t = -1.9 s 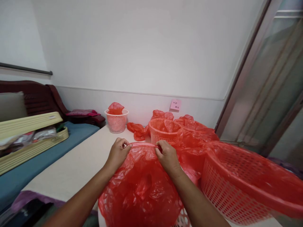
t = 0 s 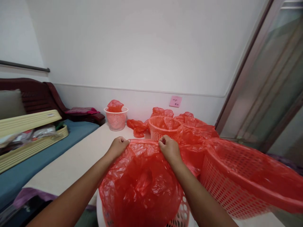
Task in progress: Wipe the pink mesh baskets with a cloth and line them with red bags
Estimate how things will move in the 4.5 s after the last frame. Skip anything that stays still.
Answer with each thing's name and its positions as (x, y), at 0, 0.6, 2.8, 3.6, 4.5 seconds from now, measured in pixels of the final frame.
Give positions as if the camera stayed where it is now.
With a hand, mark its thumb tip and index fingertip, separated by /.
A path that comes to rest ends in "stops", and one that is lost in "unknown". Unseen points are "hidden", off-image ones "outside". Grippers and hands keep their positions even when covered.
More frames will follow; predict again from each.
pale pink mesh basket: (143, 197) (145, 195) (146, 191) (152, 187) (148, 190)
red plastic bag: (142, 183) (143, 182) (145, 181) (152, 181) (147, 182)
right hand: (161, 142)/(160, 144) (159, 140)/(162, 143) (162, 135)/(160, 135) (157, 144)/(156, 144) (155, 144)/(155, 144)

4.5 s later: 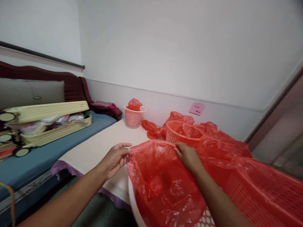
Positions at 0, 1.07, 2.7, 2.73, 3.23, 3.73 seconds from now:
pale pink mesh basket: (167, 192) (168, 192) (139, 176) (139, 175) (133, 168) (140, 168)
red plastic bag: (167, 184) (167, 185) (140, 171) (140, 170) (135, 164) (141, 162)
left hand: (132, 151)/(132, 145) (135, 164)/(136, 168) unknown
right hand: (176, 148)/(175, 148) (176, 148)/(175, 148) (174, 150)/(174, 150) (174, 150)/(173, 149) (168, 151)/(167, 151) (172, 144)/(173, 149)

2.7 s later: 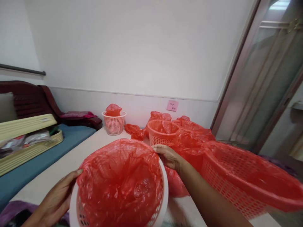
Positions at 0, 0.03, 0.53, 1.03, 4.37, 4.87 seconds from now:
pale pink mesh basket: (119, 190) (119, 189) (113, 183) (121, 180) (129, 216) (140, 208)
red plastic bag: (120, 184) (120, 183) (115, 177) (121, 172) (140, 210) (144, 206)
right hand: (152, 151)/(152, 151) (152, 151)/(152, 150) (148, 153)/(148, 154) (151, 145)/(152, 150) unknown

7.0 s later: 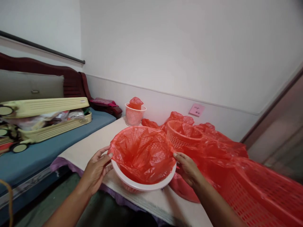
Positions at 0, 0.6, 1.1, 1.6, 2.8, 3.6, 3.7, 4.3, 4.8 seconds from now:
left hand: (114, 153)/(112, 146) (110, 154)/(111, 151) (112, 157)/(111, 156) (128, 170)/(130, 164) (125, 171)/(128, 175) (124, 174)/(129, 172) (125, 171)/(125, 174) (122, 179)/(121, 182) (125, 177)/(123, 179)
right hand: (172, 153)/(174, 156) (173, 157)/(175, 160) (172, 161)/(165, 159) (175, 165)/(166, 165) (174, 166)/(165, 166) (177, 164)/(175, 170) (177, 164)/(176, 169) (177, 172)/(176, 175) (170, 172)/(168, 171)

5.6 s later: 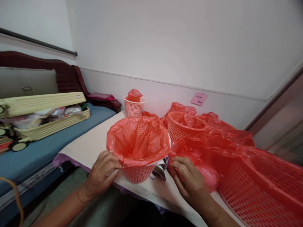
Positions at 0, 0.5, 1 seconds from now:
left hand: (117, 167)/(122, 168) (119, 162)/(124, 161) (122, 166)/(129, 167)
right hand: (174, 170)/(168, 166) (162, 155)/(159, 155) (169, 162)/(165, 163)

